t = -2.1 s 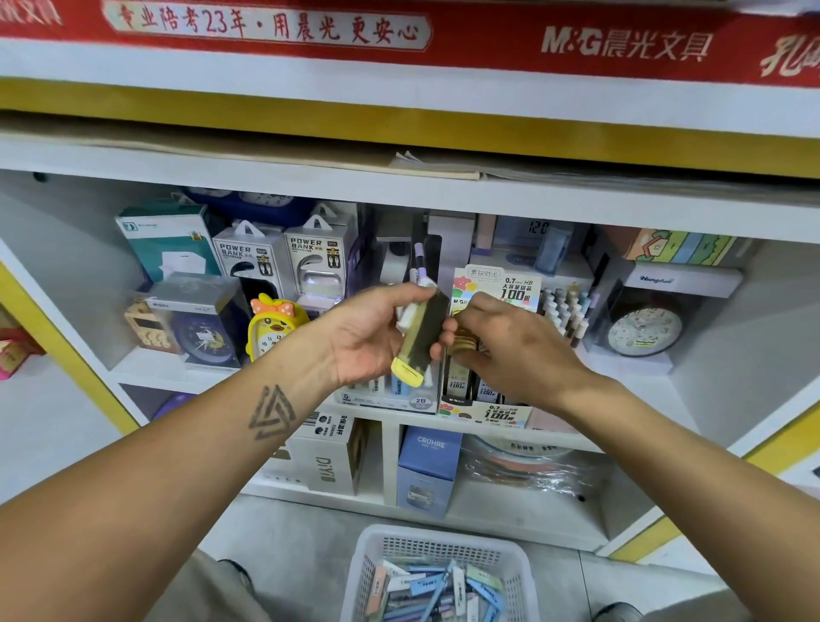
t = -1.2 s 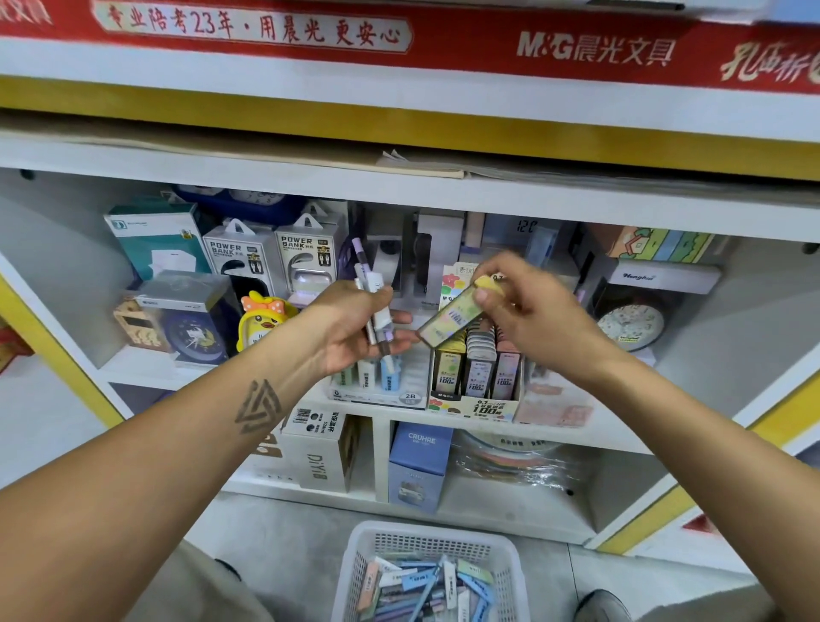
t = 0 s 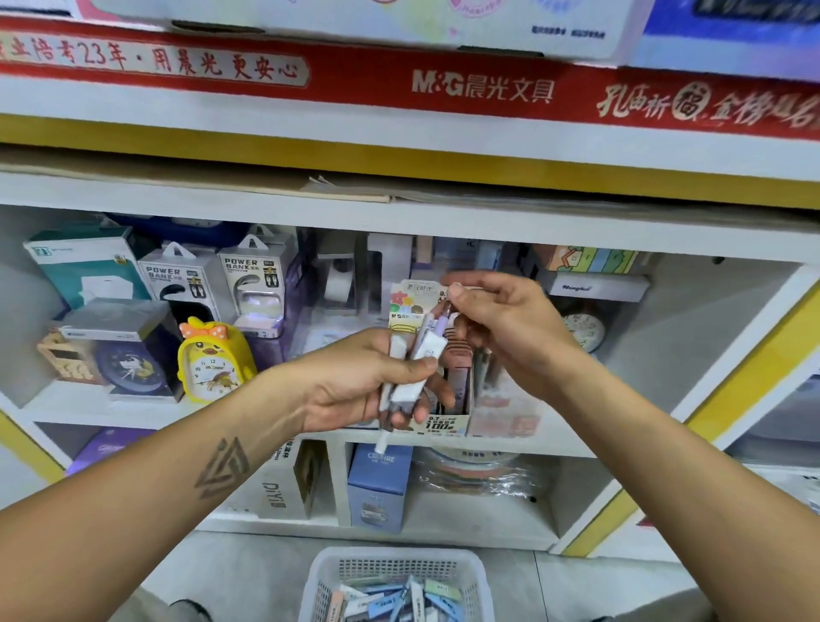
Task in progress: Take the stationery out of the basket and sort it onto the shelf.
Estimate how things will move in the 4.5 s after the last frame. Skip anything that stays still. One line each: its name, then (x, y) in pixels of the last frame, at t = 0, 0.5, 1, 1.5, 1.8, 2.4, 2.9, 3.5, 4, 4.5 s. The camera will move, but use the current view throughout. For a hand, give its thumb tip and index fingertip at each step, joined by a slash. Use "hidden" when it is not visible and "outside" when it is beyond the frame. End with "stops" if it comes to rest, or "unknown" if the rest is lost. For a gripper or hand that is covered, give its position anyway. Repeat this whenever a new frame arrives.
purple pen: (429, 336) (534, 332) (523, 334) hidden hidden hidden hidden hidden hidden hidden
white eraser: (422, 364) (453, 349) (472, 348) (468, 342) (443, 320) (392, 307) (342, 318) (332, 327) hidden hidden
white eraser: (393, 365) (427, 356) (443, 352) (432, 347) (413, 334) (321, 292) (248, 306) (264, 311) (276, 314) (293, 322)
grey pen with white cap: (387, 423) (440, 374) (458, 365) (449, 360) (432, 342) (341, 313) (255, 335) (270, 333) (281, 332) (320, 332)
left hand: (439, 366)/(454, 371) (467, 345)/(478, 354) (479, 347)/(492, 346) (469, 342)/(479, 338) (446, 323)/(451, 312) (370, 299)/(373, 305) (282, 336)/(276, 329) (319, 369)/(286, 358) (295, 345)/(297, 335) (317, 329)/(339, 326)
right hand: (455, 293)/(446, 286) (545, 302)/(553, 301) (537, 313)/(542, 312) (504, 305)/(501, 301) (449, 338)/(448, 328) (408, 321)/(401, 305) (364, 307)/(352, 294) (342, 319)/(332, 318) (320, 303)/(308, 297) (345, 284)/(338, 273)

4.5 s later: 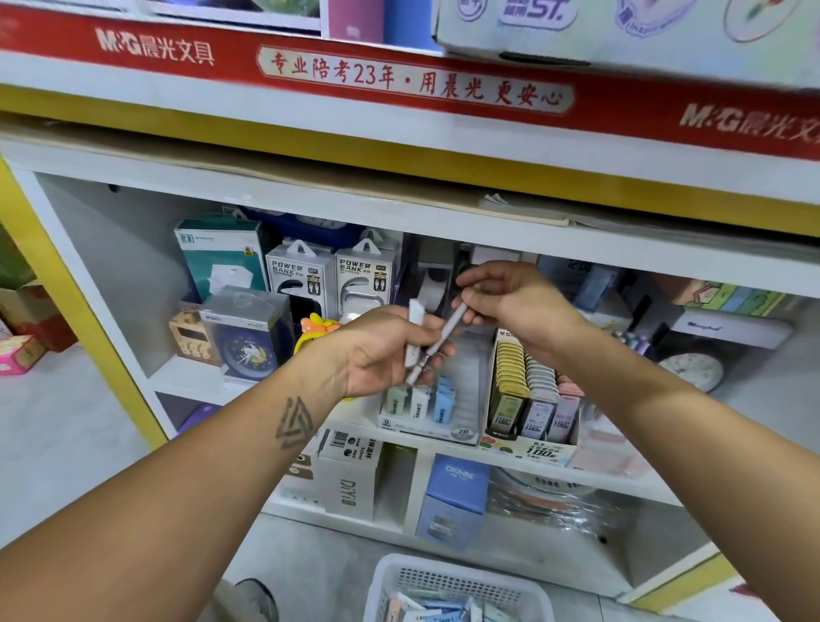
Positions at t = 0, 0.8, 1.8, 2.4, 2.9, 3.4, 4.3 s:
white eraser: (414, 331) (443, 320) (433, 335) hidden hidden hidden hidden
grey pen with white cap: (437, 344) (390, 323) (395, 334) (409, 326) (539, 329) (659, 374) (637, 391)
left hand: (439, 340)/(457, 340) (388, 355)/(387, 350) (426, 369)/(396, 353) (420, 324)/(430, 325) (537, 332)/(535, 323) (598, 395)/(602, 376) (588, 417)/(611, 356)
right hand: (466, 299)/(457, 286) (453, 304)/(457, 300) (440, 325)/(429, 321) (454, 306)/(437, 296) (579, 356)/(572, 342) (703, 331)/(708, 318) (654, 367)/(663, 362)

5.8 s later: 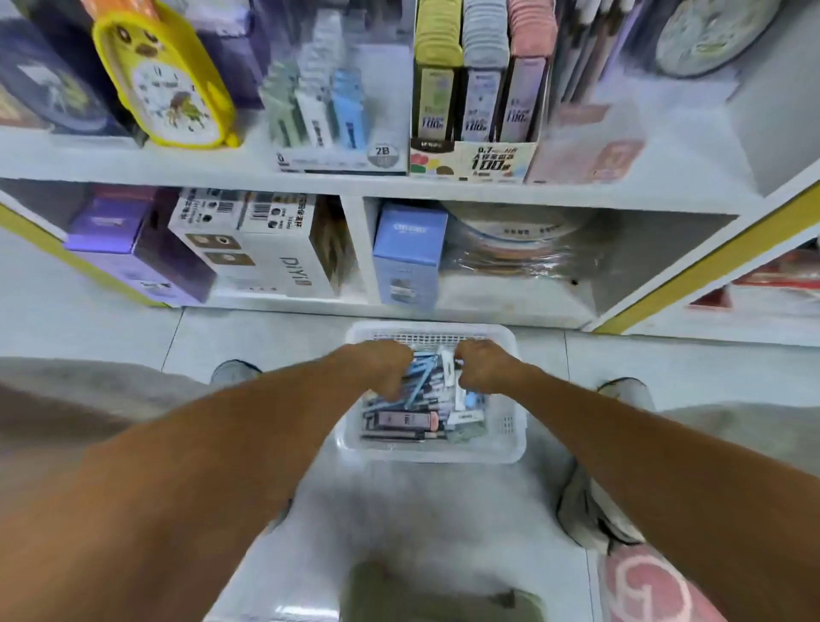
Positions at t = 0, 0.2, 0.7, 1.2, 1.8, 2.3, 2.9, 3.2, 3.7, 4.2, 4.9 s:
bunch of pastel pens and erasers: hidden hidden (436, 379) (435, 392) (434, 393) (423, 371) (469, 149) (489, 37) (502, 38) (505, 33) (527, 18)
pale pink pen: hidden hidden hidden hidden hidden hidden (562, 97) outside (653, 9) (633, 37) hidden
light blue pen: hidden hidden hidden hidden hidden hidden (473, 192) (509, 79) (526, 68) (546, 68) (638, 20)
left hand: (394, 398)/(394, 372) (389, 419)/(396, 365) (433, 411)/(419, 359) (403, 411)/(416, 386) (408, 402)/(416, 390) (428, 385)/(432, 370) (513, 166)/(531, 156) (541, 62)/(561, 31) (549, 28)/(553, 20) (567, 27)/(565, 13) outside
right hand: (465, 376)/(464, 368) (474, 404)/(475, 380) (460, 382)/(468, 353) (448, 398)/(452, 376) (451, 401)/(455, 385) (469, 375)/(464, 365) (584, 43)/(575, 61) outside outside outside/(678, 3) outside

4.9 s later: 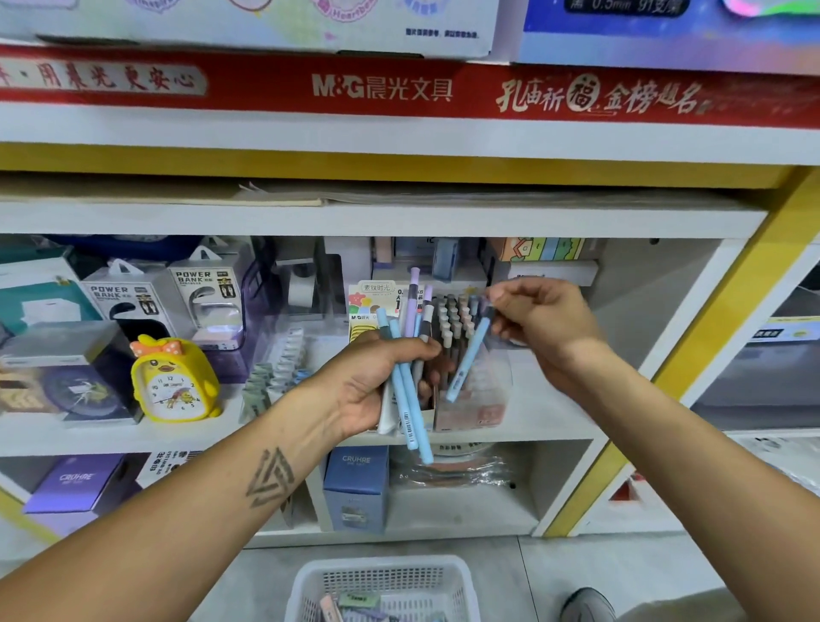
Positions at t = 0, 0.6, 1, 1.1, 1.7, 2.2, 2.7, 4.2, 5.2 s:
bunch of pastel pens and erasers: (404, 365) (406, 364) (407, 370) (405, 371) (405, 374) (408, 376) (410, 379) (406, 389) (239, 360)
light blue pen: (470, 353) (486, 325) (481, 322) (477, 316) hidden hidden hidden hidden hidden
purple pen: hidden (439, 325) (440, 329) (444, 328) (492, 325) (486, 329) (482, 332) hidden hidden
purple pen: (411, 308) (416, 309) (416, 311) (415, 310) (415, 317) (422, 319) (433, 320) (484, 334) hidden
white eraser: hidden hidden hidden hidden hidden hidden hidden (432, 337) (320, 343)
grey pen with white cap: hidden hidden hidden hidden hidden hidden hidden (445, 359) (264, 321)
left hand: (439, 358)/(444, 353) (435, 360)/(440, 356) (435, 361)/(436, 357) (435, 363)/(437, 359) (434, 369)/(441, 361) (440, 370)/(448, 361) (447, 376)/(460, 366) (445, 383)/(457, 372) (268, 341)/(276, 333)
right hand: (498, 296)/(491, 298) (498, 285)/(500, 286) (485, 312)/(492, 319) (487, 316)/(485, 323) (522, 274)/(511, 273) (493, 305)/(500, 308) (485, 303)/(480, 302) (489, 314)/(496, 319) (339, 331)/(334, 324)

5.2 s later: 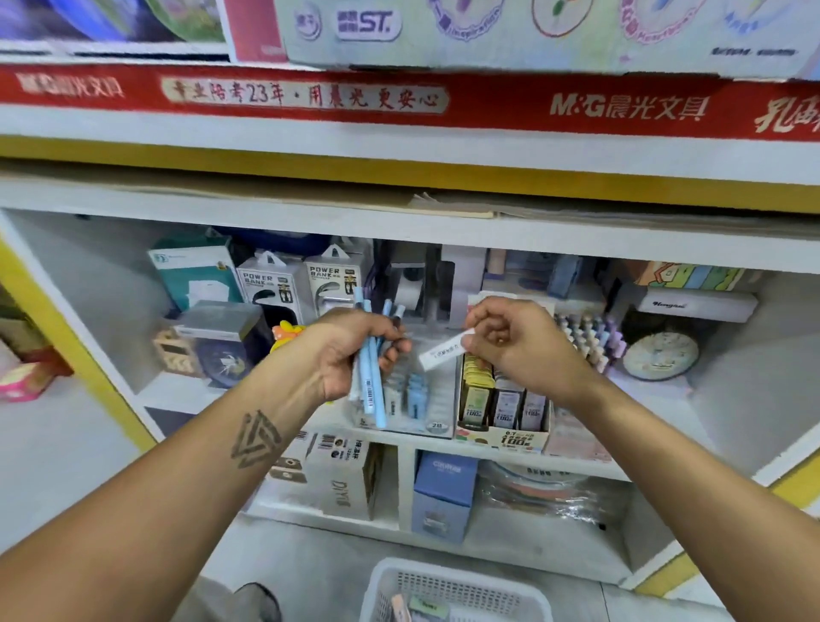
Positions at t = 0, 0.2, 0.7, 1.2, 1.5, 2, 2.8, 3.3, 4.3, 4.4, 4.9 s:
bunch of pastel pens and erasers: (369, 357) (359, 361) (333, 362) (329, 358) (337, 351) (330, 351) (457, 376) (511, 389) (498, 390) (498, 392) (445, 366)
white eraser: (446, 350) (436, 355) (414, 356) (410, 328) (404, 314) (408, 328) hidden hidden hidden hidden hidden
grey pen with white cap: (395, 322) (383, 324) (355, 323) (350, 320) (353, 314) (347, 316) (507, 343) (605, 367) (581, 385) (577, 380) hidden
blue eraser: hidden hidden hidden hidden hidden hidden hidden (536, 363) (539, 367) (543, 367) (508, 344)
left hand: (396, 342)/(404, 335) (383, 344)/(388, 338) (357, 346)/(364, 336) (353, 343)/(357, 334) (358, 335)/(359, 329) (352, 336)/(354, 328) (494, 353)/(503, 355) (555, 369)/(551, 368) (553, 369)/(553, 377) (558, 367)/(556, 374) (493, 343)/(493, 349)
right hand: (466, 340)/(462, 333) (456, 345)/(451, 335) (440, 362)/(436, 349) (430, 315)/(424, 307) (422, 298)/(413, 296) (425, 321)/(413, 326) (553, 299)/(550, 294) (637, 308)/(646, 306) (586, 365)/(588, 373) (588, 358)/(583, 359) (540, 328)/(528, 320)

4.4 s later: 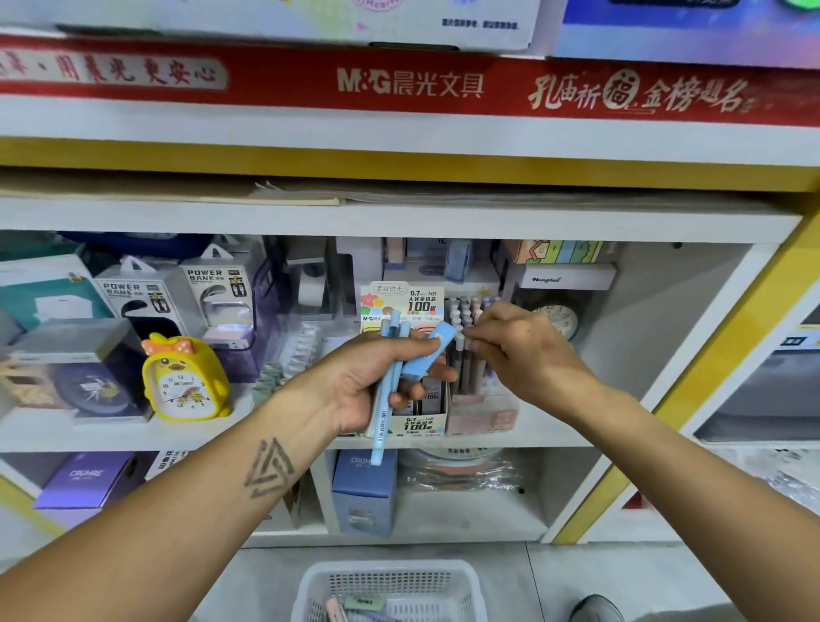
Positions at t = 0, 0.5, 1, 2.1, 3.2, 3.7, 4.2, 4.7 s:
bunch of pastel pens and erasers: (387, 381) (332, 361) (252, 363) (249, 370) (390, 371) (412, 380) (409, 378) (423, 377)
blue eraser: (429, 350) (394, 332) (332, 335) (309, 366) hidden hidden hidden hidden
light blue pen: hidden hidden hidden (261, 371) (506, 328) (492, 343) (493, 337) hidden
light blue pen: hidden hidden hidden (250, 373) (407, 370) (428, 381) (428, 379) (444, 381)
left hand: (440, 349)/(443, 356) (378, 332)/(381, 339) (298, 305)/(284, 329) (260, 358)/(263, 347) (426, 358)/(433, 344) (444, 367)/(451, 354) (445, 366)/(452, 349) (463, 365)/(473, 357)
right hand: (472, 337)/(469, 339) (422, 313)/(410, 306) (327, 330)/(326, 319) (320, 359)/(318, 355) (520, 272)/(512, 277) (495, 323)/(495, 335) (490, 320)/(499, 330) (470, 319)/(470, 320)

